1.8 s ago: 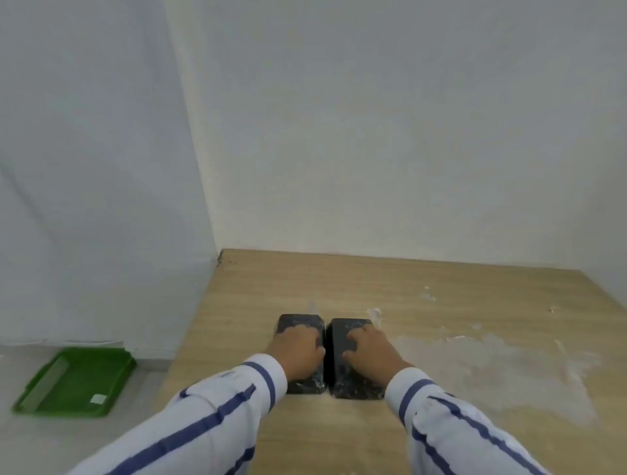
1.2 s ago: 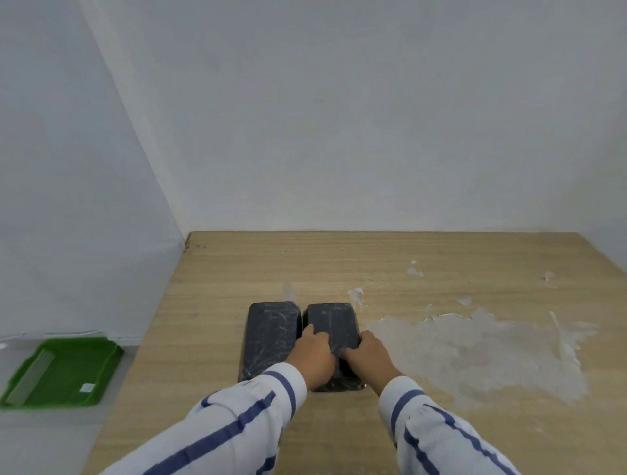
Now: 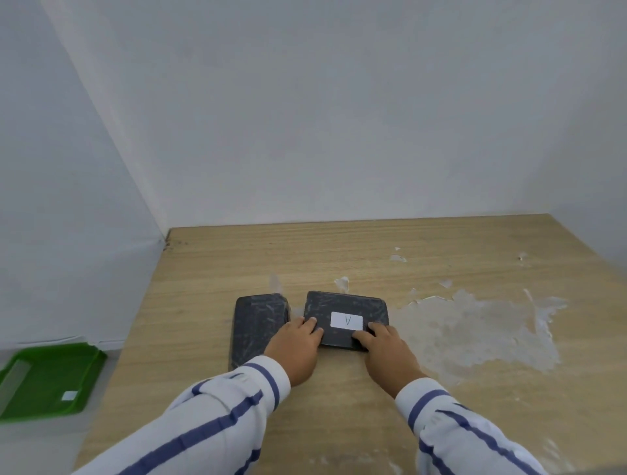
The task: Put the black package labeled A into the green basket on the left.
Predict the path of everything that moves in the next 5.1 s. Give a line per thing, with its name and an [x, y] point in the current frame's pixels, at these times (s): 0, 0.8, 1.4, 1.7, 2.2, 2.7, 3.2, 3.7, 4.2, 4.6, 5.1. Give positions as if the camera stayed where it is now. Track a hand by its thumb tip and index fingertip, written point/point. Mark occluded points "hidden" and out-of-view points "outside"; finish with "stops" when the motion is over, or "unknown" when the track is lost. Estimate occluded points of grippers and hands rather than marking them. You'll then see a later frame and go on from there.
black package labeled A: [346, 320] [347, 334] [341, 327] [343, 330] [340, 329] [324, 319] [273, 332] [85, 398] outside outside outside
left hand: [309, 344]/[320, 319] [317, 333]/[319, 311] [317, 345]/[301, 304] [313, 342]/[307, 307] [309, 336]/[310, 306] [265, 308]/[258, 296] [216, 323]/[218, 318] [6, 392]/[34, 399] outside outside outside
right hand: [370, 348]/[355, 328] [331, 340]/[330, 306] [351, 322]/[367, 306] [366, 322]/[381, 324] [375, 312]/[380, 319] [363, 298]/[367, 305] [311, 305]/[317, 313] [145, 356]/[159, 362] outside outside outside

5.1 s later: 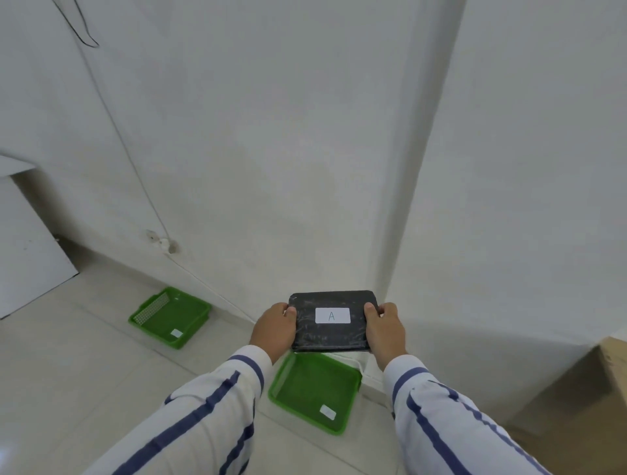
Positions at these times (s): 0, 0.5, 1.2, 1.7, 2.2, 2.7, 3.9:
black package labeled A: [332, 320] [224, 288] [164, 236] [119, 228] [131, 236] [150, 275] [171, 315]
left hand: [289, 303]/[293, 316] [176, 269]/[176, 283] [122, 217]/[124, 230] [83, 205]/[83, 217] [107, 218]/[107, 228] [132, 258]/[133, 265] [150, 297]/[156, 298]
right hand: [370, 303]/[372, 312] [250, 272]/[256, 280] [180, 219]/[186, 226] [131, 216]/[137, 223] [143, 226]/[147, 232] [161, 270]/[162, 276] [179, 311]/[182, 315]

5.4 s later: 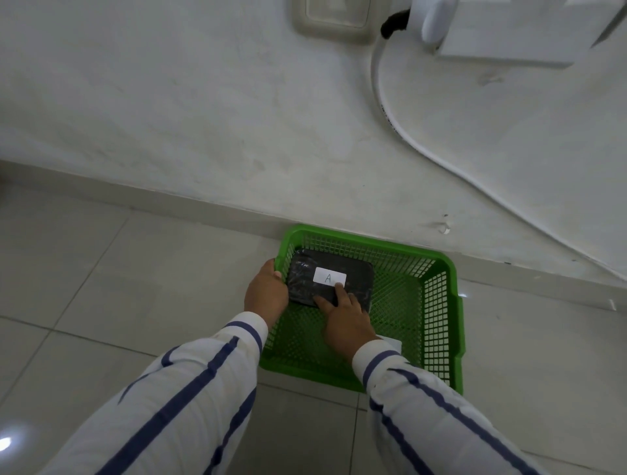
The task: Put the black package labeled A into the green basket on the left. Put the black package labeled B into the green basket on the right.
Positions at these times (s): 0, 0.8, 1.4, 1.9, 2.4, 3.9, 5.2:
black package labeled A: [329, 280] [318, 274] stops
left hand: [275, 271]/[283, 267] outside/[603, 129] unknown

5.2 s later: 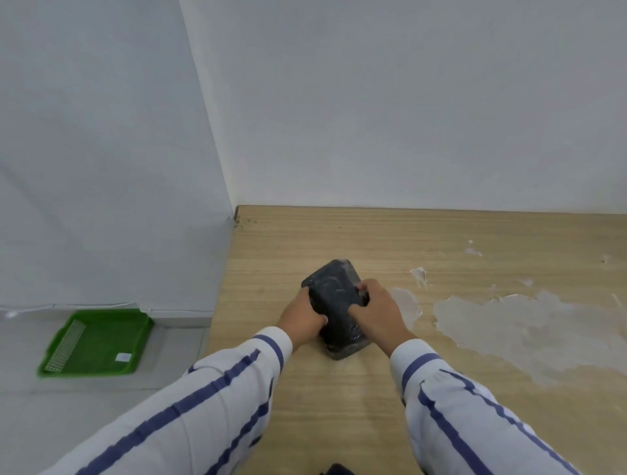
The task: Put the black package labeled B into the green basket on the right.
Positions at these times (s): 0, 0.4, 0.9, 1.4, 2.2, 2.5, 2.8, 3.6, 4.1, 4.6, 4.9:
black package labeled B: [337, 308] [312, 302] [315, 313] [309, 324] [316, 317] [314, 318] [312, 312] [259, 320] [20, 379] outside outside
left hand: [326, 315]/[320, 288] [293, 281]/[288, 277] [285, 315]/[263, 291] [298, 302]/[306, 295] [282, 310]/[285, 300] [277, 312]/[284, 304] [272, 302]/[278, 298] [196, 305]/[207, 309] outside outside outside
right hand: [350, 306]/[354, 289] [325, 318]/[310, 293] [327, 327]/[323, 301] [315, 317]/[320, 290] [341, 307]/[359, 307] [347, 300]/[356, 308] [348, 292]/[355, 301] [297, 297]/[306, 305] [71, 348]/[90, 353] outside outside

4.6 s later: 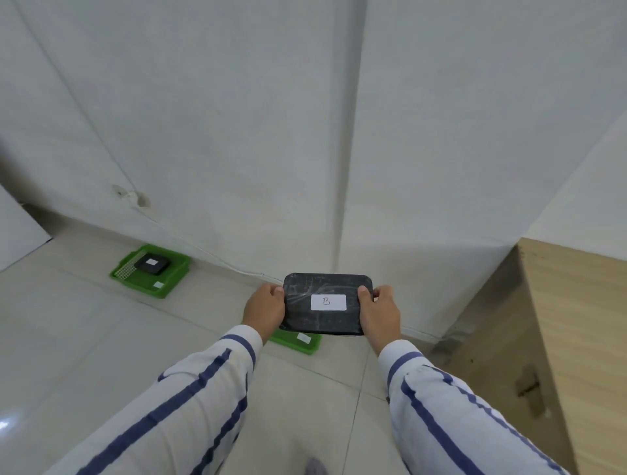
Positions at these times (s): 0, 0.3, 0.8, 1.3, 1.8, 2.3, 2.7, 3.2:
black package labeled B: [327, 304] [293, 268] [260, 246] [266, 276] [275, 309] [280, 317] stops
left hand: [275, 287]/[281, 299] [250, 252]/[255, 262] [235, 229]/[238, 239] [246, 257]/[248, 266] [257, 293]/[258, 299] [260, 303]/[266, 297] [260, 304]/[263, 293] [260, 304]/[263, 293]
right hand: [364, 286]/[369, 297] [324, 252]/[329, 260] [286, 238]/[288, 246] [287, 271]/[289, 277] [291, 306]/[294, 311] [294, 314]/[298, 319] [292, 315]/[297, 319] [276, 322]/[283, 316]

